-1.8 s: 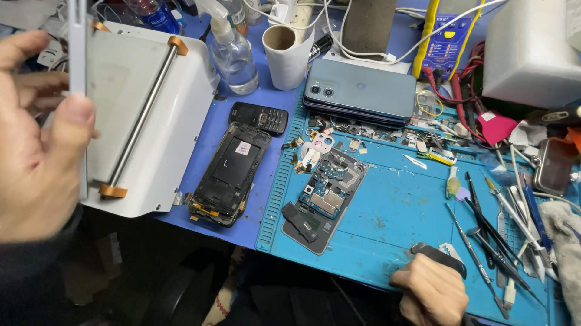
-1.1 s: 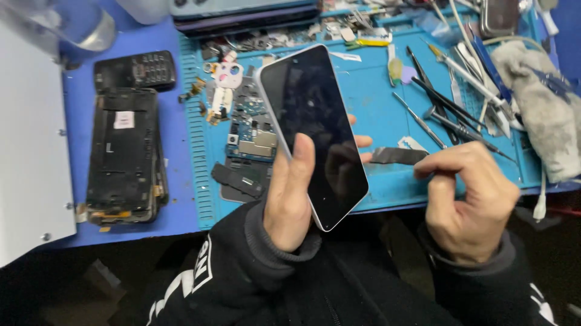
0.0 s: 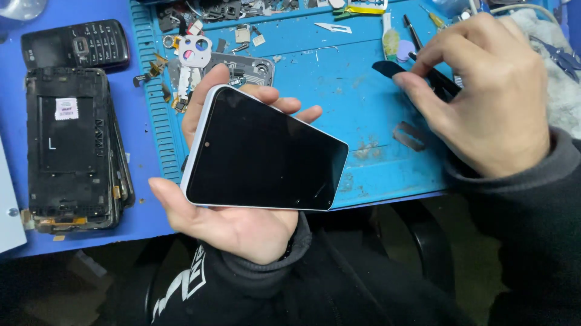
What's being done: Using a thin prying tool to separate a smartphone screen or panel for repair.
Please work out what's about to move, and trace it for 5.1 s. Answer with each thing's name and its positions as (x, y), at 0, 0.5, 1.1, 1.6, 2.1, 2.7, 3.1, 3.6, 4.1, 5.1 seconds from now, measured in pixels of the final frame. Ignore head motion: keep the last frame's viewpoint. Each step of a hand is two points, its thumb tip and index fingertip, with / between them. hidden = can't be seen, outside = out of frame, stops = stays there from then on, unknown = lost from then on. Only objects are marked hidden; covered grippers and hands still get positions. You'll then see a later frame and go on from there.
white-framed smartphone: (265, 152) (271, 149) (281, 153) (277, 158) (288, 158) (291, 161) (294, 159) (292, 158) (296, 149) (288, 144)
flat black prying tool: (404, 75) (374, 81) stops
thin metal razor blade: (410, 137) (411, 135) (386, 125) (352, 85) (345, 90) (359, 114) (360, 121) (367, 134) (373, 145) (377, 156)
left hand: (143, 183)/(222, 91) (153, 171)/(233, 90) (164, 174)/(285, 95) (170, 179)/(295, 99) (183, 185)/(297, 100) (191, 189)/(300, 107) (196, 189)/(300, 107) (183, 184)/(292, 109) (190, 178)/(286, 101) (182, 168)/(269, 96)
right hand: (407, 82)/(428, 73) (410, 145)/(419, 120) (379, 129)/(403, 86) (341, 91)/(340, 84) (342, 96)/(337, 84) (336, 104)/(338, 95) (338, 112)/(333, 92) (349, 126)/(345, 109) (364, 134)/(360, 122) (378, 151)/(376, 139)

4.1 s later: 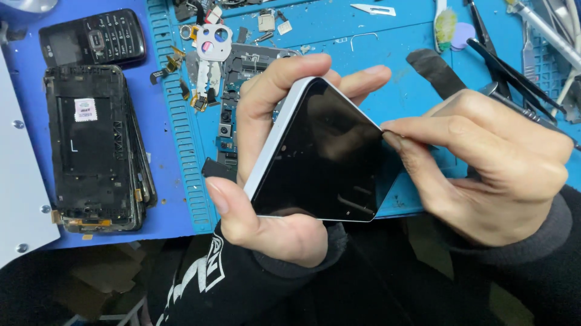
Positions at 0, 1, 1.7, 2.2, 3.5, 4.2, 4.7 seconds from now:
white-framed smartphone: (320, 154) (310, 146) (305, 145) (305, 151) (325, 160) (332, 167) (336, 160)
thin metal razor blade: (399, 138) (403, 146) (403, 149) (403, 150) (386, 106) (389, 109) (396, 108)
left hand: (203, 189)/(309, 95) (194, 177)/(289, 88) (198, 164)/(285, 89) (203, 153)/(286, 89) (235, 160)/(333, 82) (250, 168)/(339, 92) (247, 176)/(347, 92)
right hand: (395, 131)/(393, 119) (407, 147)/(407, 134) (406, 152)/(406, 141) (407, 149)/(406, 142) (384, 106)/(373, 89) (373, 94)/(379, 91) (390, 109)/(392, 103)

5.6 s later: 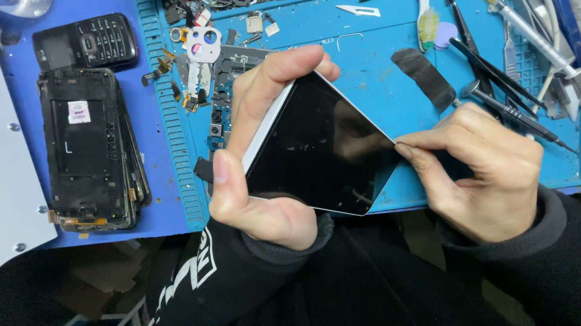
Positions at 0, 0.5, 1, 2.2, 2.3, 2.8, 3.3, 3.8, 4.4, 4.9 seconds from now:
white-framed smartphone: (320, 149) (307, 149) (311, 151) (323, 156) (327, 155) (322, 152) (318, 154) (311, 148) (297, 159) (311, 174)
thin metal razor blade: (404, 146) (404, 150) (389, 140) (376, 102) (382, 102) (397, 134) (397, 147) (399, 149) (428, 160) (465, 212)
left hand: (222, 166)/(311, 86) (201, 155)/(284, 87) (210, 146)/(294, 77) (243, 160)/(328, 88) (243, 162)/(332, 91) (227, 164)/(317, 97) (222, 167)/(311, 97) (211, 153)/(288, 88) (179, 142)/(222, 94) (203, 129)/(210, 99)
right hand: (405, 146)/(409, 136) (407, 151)/(408, 143) (390, 139)/(392, 133) (362, 94)/(371, 91) (370, 95)/(377, 92) (385, 129)/(390, 119) (399, 148)/(403, 136) (399, 153)/(402, 142) (435, 201)/(434, 141) (431, 101)/(434, 70)

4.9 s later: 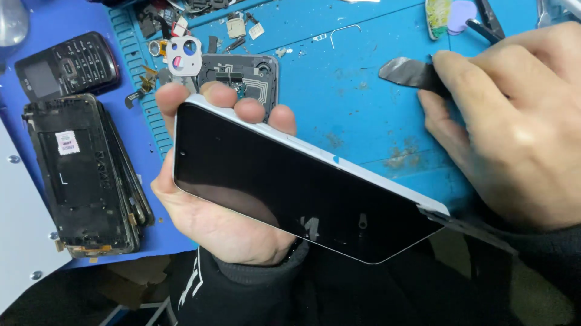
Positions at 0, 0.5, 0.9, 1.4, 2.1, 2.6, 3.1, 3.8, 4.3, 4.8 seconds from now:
white-framed smartphone: (300, 186) (281, 162) (269, 157) hidden hidden hidden hidden hidden hidden hidden
flat black prying tool: (418, 75) (546, 57) (450, 127) (394, 150) (382, 152) (388, 153) (387, 155) (391, 155) (391, 154) (385, 152)
thin metal razor blade: (468, 228) (419, 157) (393, 147) hidden hidden hidden hidden hidden hidden hidden
left hand: (179, 147)/(185, 113) (156, 160)/(200, 102) (150, 171)/(215, 103) unknown
right hand: (437, 94)/(437, 61) (527, 124)/(514, 125) (462, 127)/(440, 118) (408, 164)/(401, 141) (392, 158)/(385, 145) (400, 159)/(389, 146) (397, 159)/(385, 147) (401, 162)/(387, 142) (400, 163)/(389, 144) (398, 161)/(381, 144)

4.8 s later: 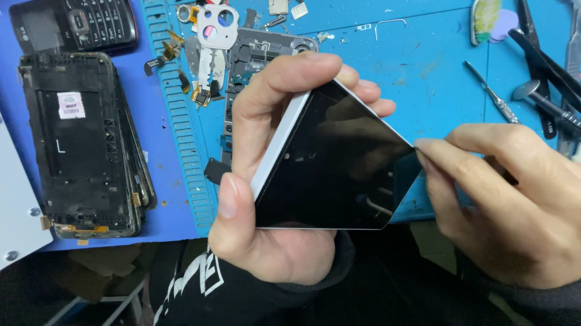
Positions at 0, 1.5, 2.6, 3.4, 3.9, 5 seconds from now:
flat black prying tool: (419, 149) (416, 150) (412, 145) (415, 149) (410, 150) (397, 135)
right hand: (433, 159)/(423, 141) (427, 162)/(426, 144) (425, 163)/(417, 140) (424, 163)/(423, 149) (420, 164)/(417, 146) (412, 138)/(411, 132)

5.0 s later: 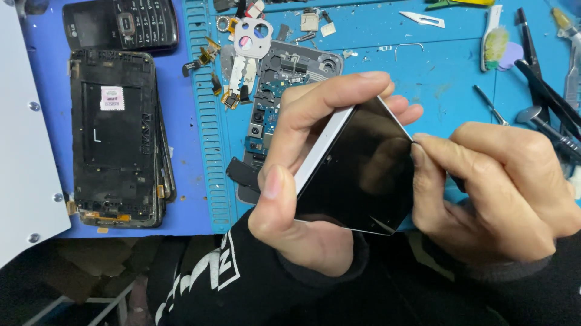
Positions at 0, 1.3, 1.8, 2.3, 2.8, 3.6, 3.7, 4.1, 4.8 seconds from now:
white-framed smartphone: (357, 168) (364, 168) (363, 153) (360, 150) (360, 149) (358, 153) stops
flat black prying tool: (418, 143) (427, 151) (540, 150) (494, 173) (510, 155) (483, 159) (477, 161) (445, 158) (427, 154)
left hand: (267, 178)/(363, 114) (266, 171)/(370, 101) (268, 154)/(340, 87) (258, 156)/(327, 83) (264, 157)/(335, 87) (266, 159)/(336, 90) (268, 159)/(337, 90) (266, 159)/(340, 91) (267, 161)/(341, 95)
right hand: (431, 147)/(431, 140) (435, 158)/(434, 148) (526, 178)/(537, 155) (484, 174)/(496, 166) (490, 151)/(502, 132) (458, 165)/(458, 145) (449, 169)/(457, 150) (444, 167)/(448, 156) (436, 158)/(431, 150)

